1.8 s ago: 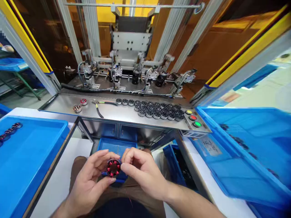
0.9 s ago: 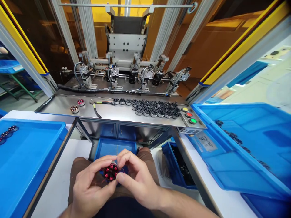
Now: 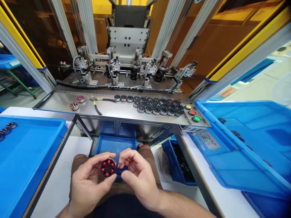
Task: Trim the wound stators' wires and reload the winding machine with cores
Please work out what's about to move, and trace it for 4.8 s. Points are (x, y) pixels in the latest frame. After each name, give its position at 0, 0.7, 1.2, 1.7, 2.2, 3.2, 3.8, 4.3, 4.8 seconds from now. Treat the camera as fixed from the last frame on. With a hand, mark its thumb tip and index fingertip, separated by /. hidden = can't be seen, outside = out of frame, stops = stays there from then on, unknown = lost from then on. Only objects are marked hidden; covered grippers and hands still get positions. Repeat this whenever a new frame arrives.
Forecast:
red-wound stator: (108, 168) (112, 171) (112, 171) (116, 176) (117, 174) (118, 161) (120, 167) (121, 164) (121, 168)
left hand: (113, 172)/(108, 158) (115, 175)/(114, 160) (115, 174)/(114, 158) (121, 184)/(120, 163) (125, 184)/(122, 162) (112, 170)/(121, 156) (106, 179)/(108, 161) (116, 175)/(121, 165) (125, 176)/(120, 160)
right hand: (120, 170)/(121, 162) (126, 167)/(125, 173) (126, 172)/(125, 177) (125, 201)/(116, 175) (130, 184)/(125, 182) (129, 162)/(126, 166) (131, 164)/(128, 169) (134, 164)/(130, 170) (126, 157)/(127, 167)

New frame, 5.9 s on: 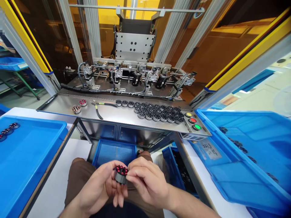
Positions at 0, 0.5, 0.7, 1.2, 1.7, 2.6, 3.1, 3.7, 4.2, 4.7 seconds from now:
red-wound stator: (121, 174) (123, 172) (123, 174) (119, 170) (124, 180) (126, 166) (125, 178) (127, 162) (121, 157) (121, 160)
left hand: (113, 161)/(128, 168) (119, 173)/(126, 165) (120, 178)/(124, 165) (119, 188)/(119, 164) (119, 169)/(132, 190) (122, 167)/(132, 163) (125, 159)/(142, 187) (126, 168)/(122, 154) (122, 166)/(115, 156) (121, 172)/(116, 161)
right hand: (132, 178)/(127, 177) (134, 188)/(136, 169) (133, 191)/(131, 168) (133, 172)/(130, 178) (135, 180)/(131, 184) (141, 165)/(138, 172) (142, 172)/(137, 175) (140, 156)/(139, 163) (124, 172)/(124, 178) (134, 162)/(117, 171)

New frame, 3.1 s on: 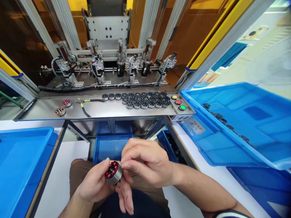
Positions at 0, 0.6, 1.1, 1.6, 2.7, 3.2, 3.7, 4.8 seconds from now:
red-wound stator: (114, 173) (115, 157) (107, 153) (109, 156) (111, 161) (110, 165) (106, 175) (75, 169)
left hand: (112, 155)/(132, 177) (115, 163)/(109, 150) (110, 162)/(101, 153) (110, 168)/(103, 159) (113, 167)/(112, 153) (111, 171)/(113, 158) (104, 182)/(110, 170) (70, 171)/(69, 165)
right hand: (124, 165)/(122, 168) (123, 149)/(123, 156) (109, 168)/(114, 173) (119, 156)/(105, 168) (118, 168)/(121, 172) (129, 153)/(134, 159) (119, 164)/(122, 170) (85, 104)/(87, 106)

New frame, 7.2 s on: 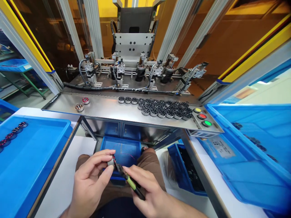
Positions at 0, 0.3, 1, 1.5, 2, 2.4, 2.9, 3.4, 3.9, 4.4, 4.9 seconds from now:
red-wound stator: (112, 162) (112, 163) (113, 166) (114, 166) (114, 164) (115, 162) (114, 163) (114, 164) (114, 162) (109, 161) (95, 156)
green and black wire cutters: (130, 182) (131, 180) (130, 180) (130, 180) (137, 171) (144, 187) (140, 189) (137, 187) (137, 181) (142, 173) (123, 162)
left hand: (110, 166)/(111, 160) (110, 165)/(111, 161) (110, 170)/(113, 165) (111, 170)/(113, 164) (111, 170)/(110, 158) (111, 166)/(117, 161) (108, 168)/(109, 169) (109, 170)/(108, 170) (108, 168)/(109, 168) (104, 163)/(109, 157) (96, 161)/(89, 144)
right hand: (135, 193)/(121, 169) (135, 191)/(122, 166) (136, 193)/(122, 164) (135, 193)/(123, 165) (138, 183)/(128, 159) (146, 207)/(134, 171) outside/(133, 178) (142, 215)/(127, 173) (137, 198)/(122, 172) (137, 194)/(127, 165) (128, 179)/(117, 154)

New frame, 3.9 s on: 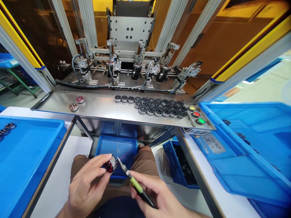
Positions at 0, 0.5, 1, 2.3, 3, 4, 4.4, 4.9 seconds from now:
red-wound stator: (111, 164) (106, 164) (90, 159) outside hidden hidden hidden hidden
green and black wire cutters: (135, 184) (138, 175) (119, 163) (96, 108) (90, 103) (94, 101) (99, 104) (99, 104)
copper-wound stator: (73, 107) (73, 107) (73, 107) (73, 107) (66, 109) (43, 108) (80, 140) (110, 168)
left hand: (105, 171)/(105, 172) (100, 165)/(105, 160) (92, 164)/(84, 146) outside (72, 112)/(67, 102) (47, 109)/(34, 103) (81, 145)/(61, 129) (111, 176)/(99, 153)
right hand: (135, 201)/(119, 175) (135, 197)/(125, 166) (126, 181)/(114, 155) (96, 111)/(97, 106) (90, 108)/(93, 103) (90, 103)/(94, 98) (110, 150)/(108, 145) (144, 187)/(144, 186)

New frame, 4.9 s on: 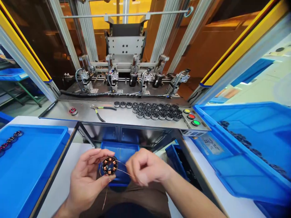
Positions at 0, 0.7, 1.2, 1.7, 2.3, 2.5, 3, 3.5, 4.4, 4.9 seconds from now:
copper-wound stator: (110, 165) (112, 163) (117, 171) (121, 170) (119, 166) (117, 168) (117, 174) (117, 170) stops
left hand: (112, 173)/(100, 152) (114, 170)/(103, 151) (121, 180)/(112, 155) (118, 176)/(112, 158) (120, 185)/(119, 156) (124, 174)/(118, 158) (119, 178)/(116, 164) (118, 175)/(116, 162) stops
right hand: (138, 179)/(141, 181) (121, 202)/(118, 195) (124, 177)/(131, 183) (125, 179)/(133, 173) (127, 171)/(131, 177) (130, 168)/(132, 176) (131, 161)/(132, 170) (123, 166)/(125, 171) (126, 157)/(127, 163) (126, 168)/(128, 171)

